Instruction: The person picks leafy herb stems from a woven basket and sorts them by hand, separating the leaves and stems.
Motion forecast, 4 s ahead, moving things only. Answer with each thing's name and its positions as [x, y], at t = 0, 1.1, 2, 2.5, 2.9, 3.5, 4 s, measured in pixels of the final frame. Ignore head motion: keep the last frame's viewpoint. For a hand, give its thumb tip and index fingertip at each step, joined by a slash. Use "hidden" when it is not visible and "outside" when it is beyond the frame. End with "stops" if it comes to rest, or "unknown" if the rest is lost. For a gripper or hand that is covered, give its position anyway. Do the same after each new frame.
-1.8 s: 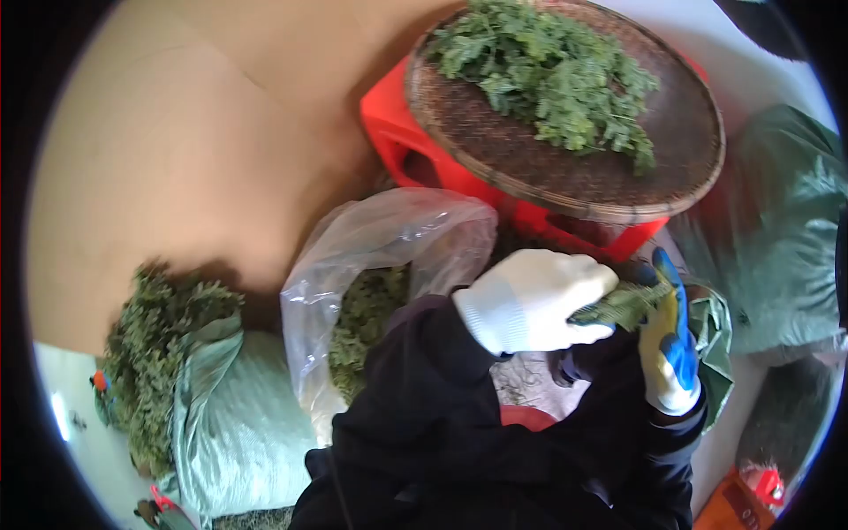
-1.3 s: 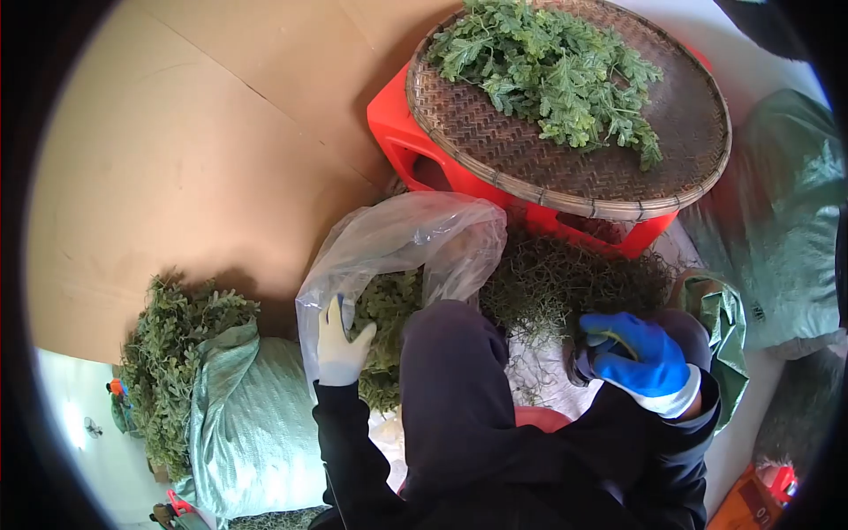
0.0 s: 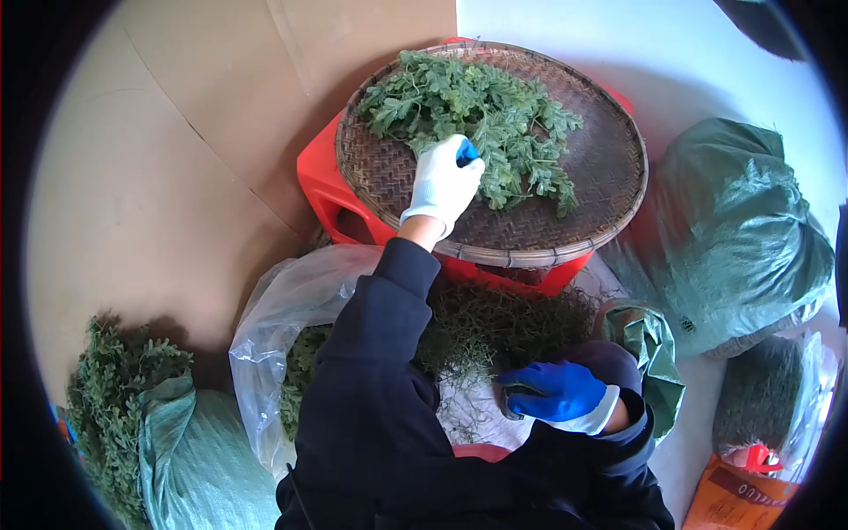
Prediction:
leafy herb sprig: hidden hidden [528, 190] [481, 186] [493, 194] [488, 223] [501, 245]
left hand: [484, 167]/[474, 159] [440, 178]/[425, 151] [471, 165]/[455, 129] [428, 133]/[445, 129] [435, 136]/[473, 122] [469, 192]/[485, 147] [474, 181]/[497, 149]
right hand: [519, 409]/[508, 393] [534, 302]/[537, 269] [577, 183]/[574, 159] [550, 208]/[564, 174] [509, 211]/[520, 157] [580, 169]/[590, 149] [540, 252]/[518, 240]

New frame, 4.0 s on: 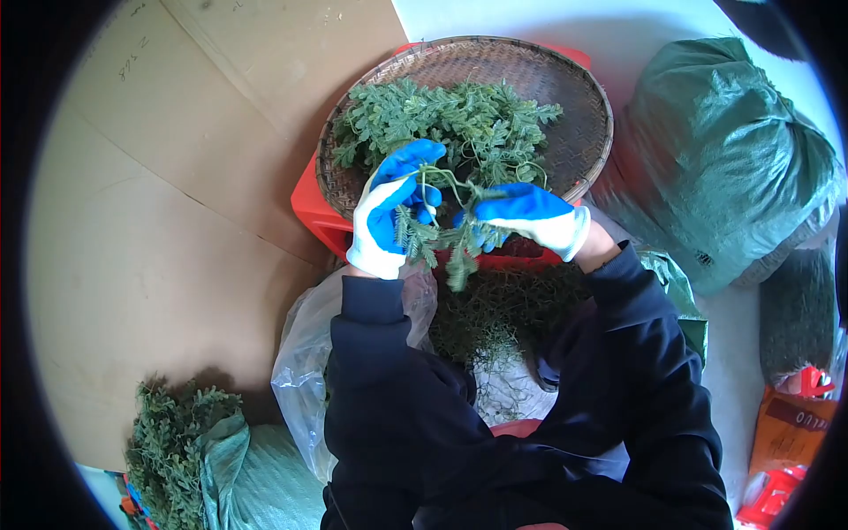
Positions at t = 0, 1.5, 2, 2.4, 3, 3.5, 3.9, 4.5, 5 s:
leafy herb sprig: [450, 225] [460, 245] [521, 308] [536, 313] [560, 257] [547, 239] [574, 237] [605, 346] [521, 263]
left hand: [406, 179]/[425, 145] [419, 165]/[465, 175] [486, 292]/[531, 231] [500, 322]/[540, 234] [531, 234]/[526, 212] [506, 219]/[514, 211] [488, 194]/[504, 216] [330, 197]/[353, 202] [466, 289]/[482, 199]
right hand: [489, 222]/[469, 217] [662, 330]/[685, 305] [644, 327]/[666, 276] [533, 288]/[521, 257] [610, 230]/[541, 233] [557, 273]/[548, 262] [598, 250]/[586, 251] [636, 318]/[612, 298] [548, 272]/[540, 263]

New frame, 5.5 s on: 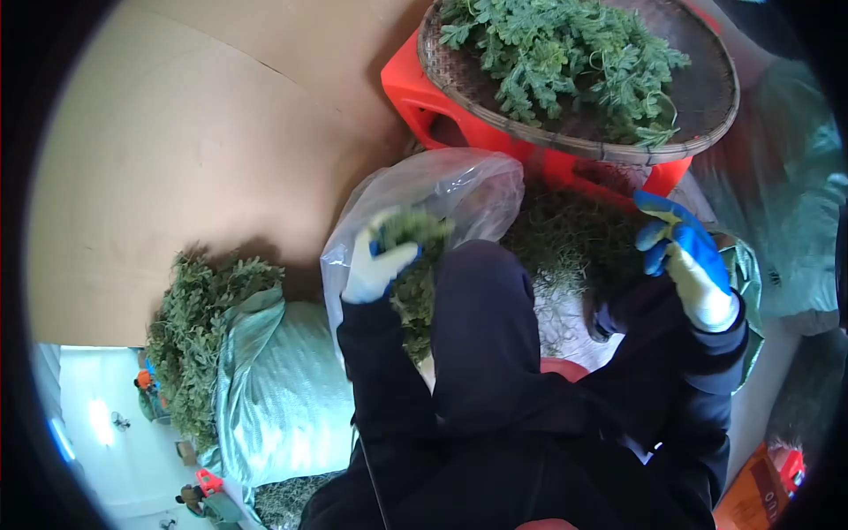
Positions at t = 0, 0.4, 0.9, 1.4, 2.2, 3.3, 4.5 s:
leafy herb stem: hidden hidden hidden [538, 63] [569, 61] [672, 172] [643, 235]
left hand: [418, 252]/[412, 213] [397, 248]/[379, 219] [555, 98]/[540, 64] [522, 52]/[514, 47] [475, 48]/[524, 37] [584, 93]/[608, 109] [648, 165]/[667, 175]
right hand: [679, 236]/[647, 204] [640, 250]/[612, 231] [616, 253]/[610, 233] [589, 258]/[583, 235] [644, 196]/[661, 144] [747, 230]/[739, 196] [673, 225]/[687, 173]

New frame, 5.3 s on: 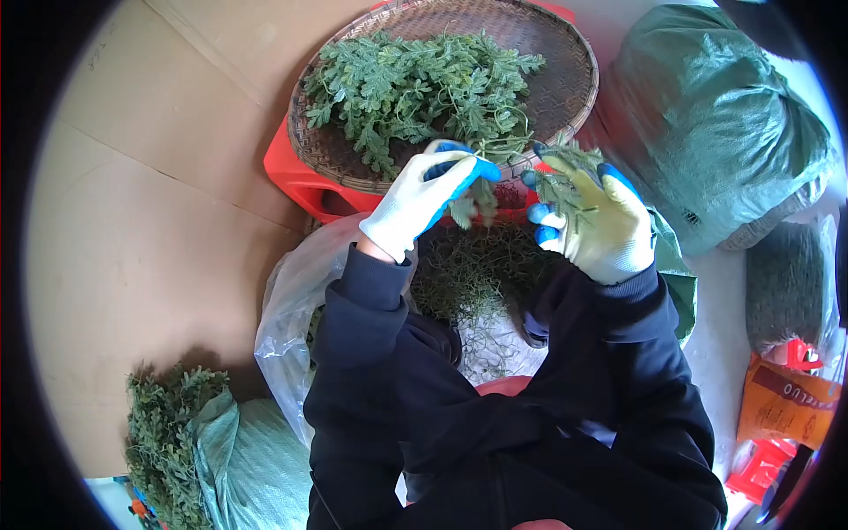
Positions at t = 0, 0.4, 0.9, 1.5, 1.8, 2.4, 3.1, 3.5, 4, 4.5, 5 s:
leafy herb stem: [517, 179] [535, 188] [539, 256] [449, 272] [486, 258] [484, 224] [522, 251] [387, 245] hidden hidden hidden
long branching herb stem: hidden hidden hidden hidden hidden hidden hidden hidden hidden [481, 123] [486, 141]
left hand: [475, 169]/[492, 179] [497, 201]/[496, 205] [511, 239]/[511, 257] [432, 173]/[422, 232] [456, 145]/[453, 208] [438, 136]/[455, 173] [506, 284]/[524, 211] [373, 250]/[364, 224] [342, 379]/[318, 370] [293, 319]/[268, 302] [433, 103]/[462, 101]
right hand: [613, 167]/[552, 162] [611, 160]/[588, 149] [610, 175]/[591, 159] [689, 260]/[683, 253] [635, 306]/[647, 278] [486, 280]/[475, 267] [512, 272]/[524, 212] [529, 288]/[526, 217] [519, 241]/[522, 187] [489, 89]/[502, 75] [486, 103]/[473, 89]

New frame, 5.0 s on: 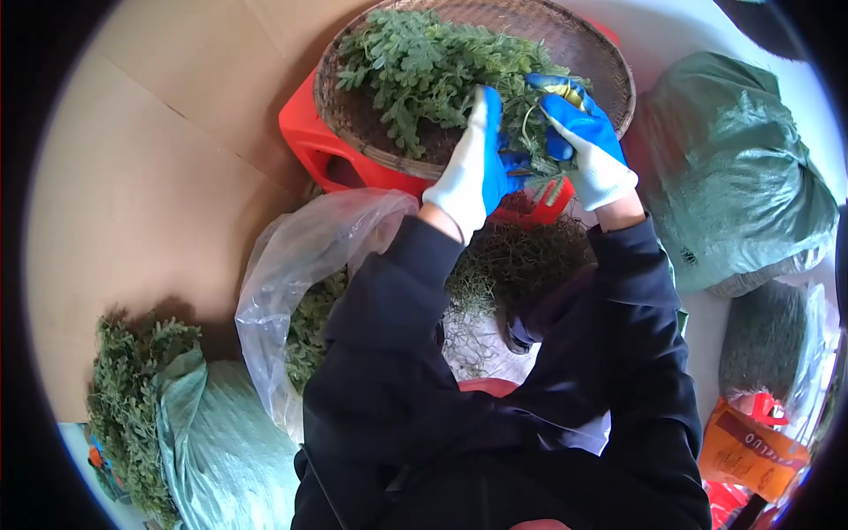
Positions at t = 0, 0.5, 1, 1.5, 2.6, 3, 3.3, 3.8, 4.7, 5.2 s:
long branching herb stem: [537, 143] [441, 197] [467, 208] [487, 218] [548, 185] [525, 198] [513, 192] [505, 212] [485, 222] [519, 243]
left hand: [494, 92]/[515, 97] [450, 128]/[479, 100] [481, 166]/[523, 140] [480, 155]/[513, 143] [502, 147]/[496, 121] [529, 182]/[491, 143] [483, 149]/[484, 129] [466, 134]/[468, 118] [506, 177]/[517, 149] [504, 231]/[521, 222]
right hand: [548, 106]/[535, 88] [546, 142]/[528, 99] [535, 159]/[518, 114] [543, 152]/[536, 139] [598, 141]/[591, 117] [584, 140]/[578, 119] [572, 149]/[569, 122] [528, 179]/[528, 156] [509, 256]/[499, 238] [589, 318]/[584, 315]

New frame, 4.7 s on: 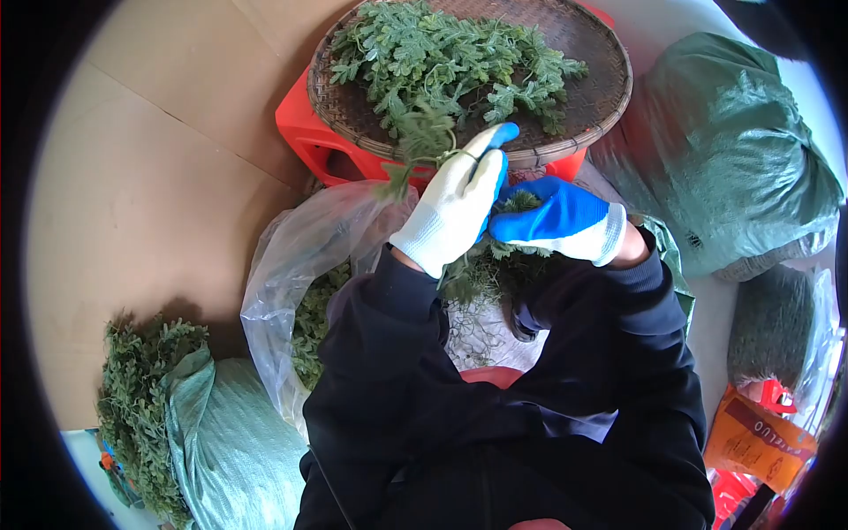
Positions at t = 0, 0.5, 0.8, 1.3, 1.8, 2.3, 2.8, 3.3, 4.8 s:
long branching herb stem: [477, 205] [513, 225] [538, 251] [549, 285] [452, 329] [534, 270] [519, 268] [502, 282] [470, 260]
left hand: [496, 159]/[507, 131] [496, 214]/[515, 204] [529, 189]/[547, 188] [562, 286]/[572, 259] [497, 327]/[497, 325] [520, 177]/[543, 189] [503, 171]/[526, 197] [472, 160]/[472, 195] [470, 141]/[484, 166]
right hand: [502, 239]/[492, 221] [588, 301]/[584, 298] [598, 280]/[579, 258] [612, 261]/[581, 249] [694, 301]/[683, 280] [646, 313]/[654, 301] [671, 297]/[682, 283] [575, 220]/[525, 216] [609, 278]/[616, 248]

